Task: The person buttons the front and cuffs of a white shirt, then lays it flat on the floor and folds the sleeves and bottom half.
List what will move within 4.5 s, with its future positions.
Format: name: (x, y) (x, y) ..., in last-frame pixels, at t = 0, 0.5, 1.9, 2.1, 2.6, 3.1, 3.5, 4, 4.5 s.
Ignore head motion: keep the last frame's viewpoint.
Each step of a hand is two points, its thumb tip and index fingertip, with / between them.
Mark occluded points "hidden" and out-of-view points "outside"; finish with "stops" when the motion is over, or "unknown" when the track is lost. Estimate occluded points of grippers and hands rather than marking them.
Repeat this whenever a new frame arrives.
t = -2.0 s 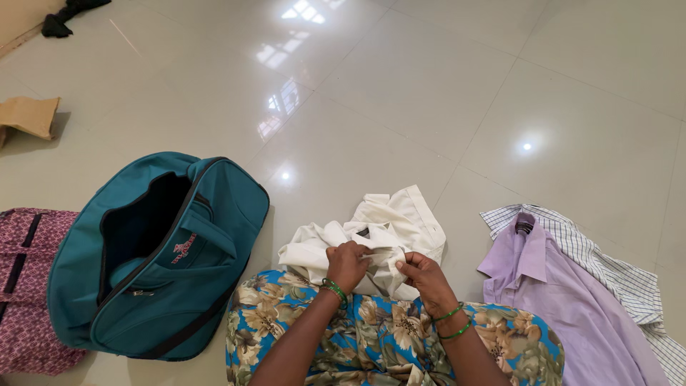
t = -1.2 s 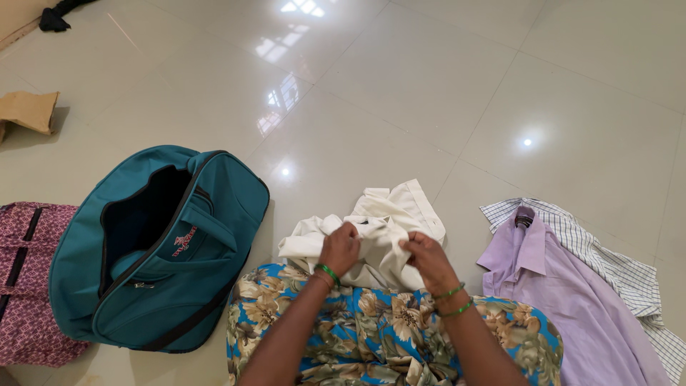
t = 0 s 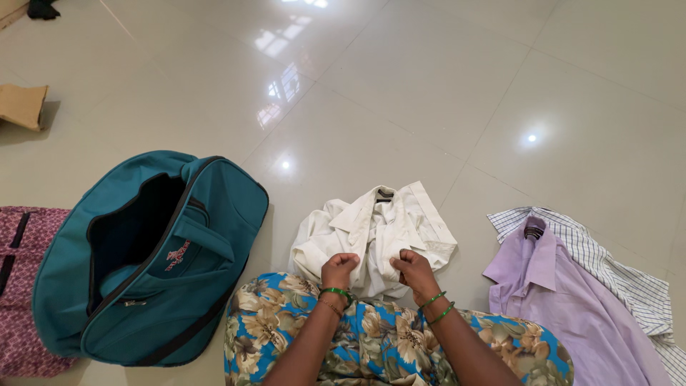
left hand: (359, 259)/(357, 257) (365, 272)/(357, 258) (350, 246)/(349, 244) (376, 262)/(374, 259) (376, 261)/(376, 257) (378, 260)/(376, 255) (374, 257)/(373, 254) (381, 262)/(379, 262) (378, 257)/(377, 256)
right hand: (391, 259)/(398, 263) (376, 263)/(383, 270) (400, 253)/(411, 263) (381, 262)/(390, 269) (381, 264)/(392, 272) (383, 262)/(385, 264) stops

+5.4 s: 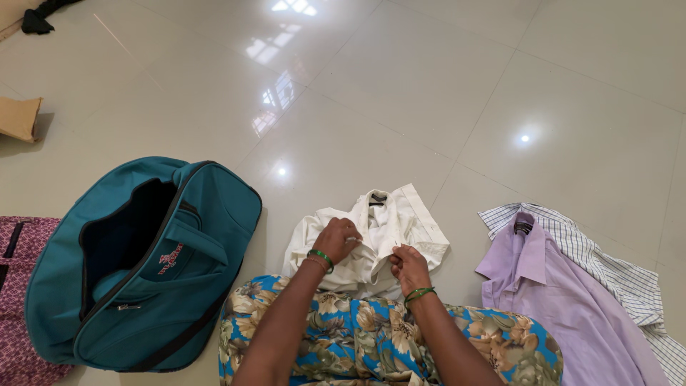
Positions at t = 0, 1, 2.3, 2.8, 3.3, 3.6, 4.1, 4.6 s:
left hand: (357, 243)/(359, 239) (369, 242)/(364, 245) (372, 246)/(365, 247) (370, 243)/(365, 245) (370, 242)/(370, 247) (369, 242)/(369, 245) (375, 250)/(370, 247) (373, 248)/(370, 246)
right hand: (396, 248)/(399, 247) (377, 250)/(380, 249) (378, 251)/(377, 250) (376, 248)/(376, 244) (373, 248)/(375, 245) (374, 247)/(376, 242) (377, 247)/(378, 245) (379, 248)/(377, 244)

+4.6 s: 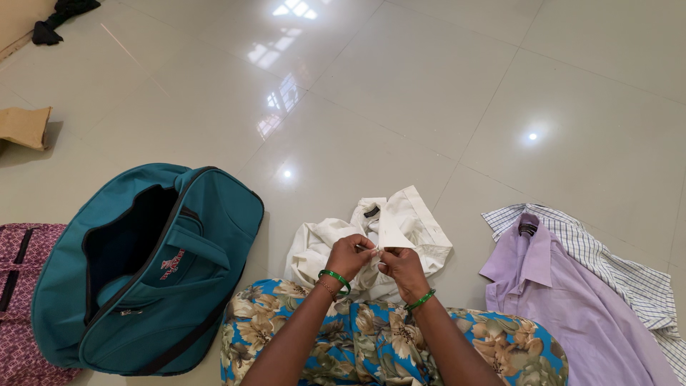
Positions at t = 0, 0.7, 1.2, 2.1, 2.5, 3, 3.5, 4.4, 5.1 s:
left hand: (375, 252)/(372, 250) (374, 247)/(369, 244) (378, 246)/(373, 245) (381, 247)/(376, 244) (384, 247)/(380, 244) (382, 244)/(379, 241) (378, 243)/(378, 240) (378, 241)/(371, 238) (367, 223)/(364, 216)
right hand: (381, 252)/(378, 247) (381, 249)/(379, 248) (385, 247)/(382, 248) (387, 248)/(386, 249) (388, 250)/(385, 248) (390, 246)/(390, 246) (393, 245)/(390, 245) (382, 246)/(384, 242) (387, 234)/(384, 236)

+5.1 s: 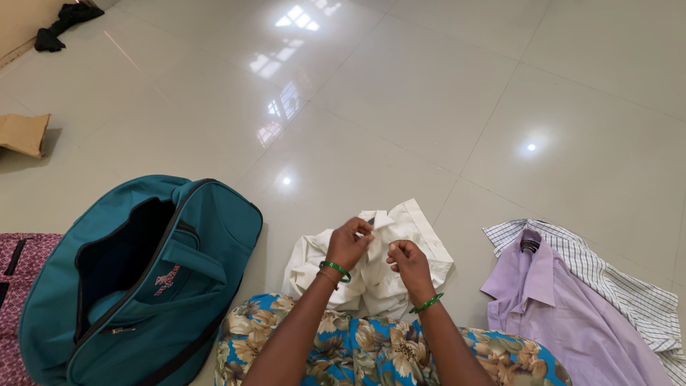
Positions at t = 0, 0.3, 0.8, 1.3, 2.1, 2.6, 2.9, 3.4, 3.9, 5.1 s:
left hand: (372, 237)/(369, 230) (359, 208)/(356, 205) (357, 262)/(356, 254) (353, 282)/(350, 279) (365, 289)/(364, 287) (365, 287)/(364, 284) (368, 286)/(368, 281) (368, 284)/(369, 281) (366, 283)/(364, 279) (372, 277)/(370, 273)
right hand: (392, 248)/(389, 250) (377, 276)/(379, 270) (381, 265)/(383, 261) (378, 278)/(383, 276) (369, 288)/(370, 286) (372, 286)/(378, 282) (370, 288)/(375, 285) (376, 283)/(374, 281) (375, 284)/(380, 280) (379, 279)/(379, 278)

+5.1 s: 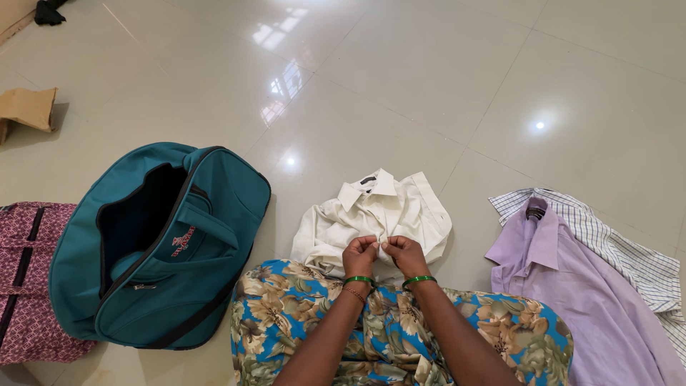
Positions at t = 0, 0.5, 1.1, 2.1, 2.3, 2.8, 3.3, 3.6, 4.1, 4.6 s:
left hand: (377, 243)/(374, 239) (379, 244)/(380, 240) (379, 234)/(376, 231) (357, 243)/(358, 233) (362, 244)/(362, 237) (356, 254)/(351, 254) (373, 262)/(371, 252) (374, 264)/(377, 257) (365, 253)/(363, 253) (375, 255)/(375, 252)
right hand: (383, 245)/(384, 245) (387, 246)/(387, 244) (384, 238)/(386, 239) (395, 244)/(397, 241) (395, 247)/(396, 244) (389, 260)/(389, 258) (383, 265)/(382, 261) (380, 265)/(380, 263) (379, 257)/(382, 259) (381, 255)/(384, 255)

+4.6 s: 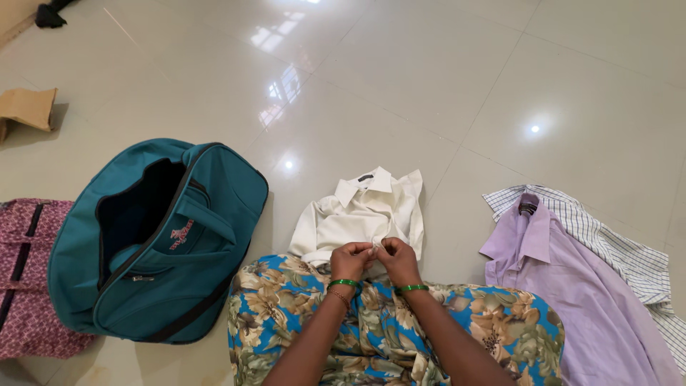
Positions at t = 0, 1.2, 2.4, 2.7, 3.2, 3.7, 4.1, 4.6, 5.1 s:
white button-up shirt: (363, 220) (363, 220) (379, 225) (388, 215) (413, 202) (378, 219) (378, 216) (369, 213) (368, 210)
left hand: (372, 248)/(372, 245) (371, 247)/(371, 244) (356, 202)/(348, 198) (351, 178)/(342, 175) (344, 151)/(335, 150) (345, 240)/(336, 228) (331, 229)/(327, 223) (367, 269)/(364, 265) (362, 228)/(359, 224)
right hand: (378, 249)/(381, 248) (380, 249)/(378, 247) (428, 241)/(426, 235) (466, 209)/(466, 201) (509, 205)/(511, 197) (438, 241)/(443, 232) (435, 226)/(438, 221) (405, 275)/(401, 261) (371, 232)/(377, 219)

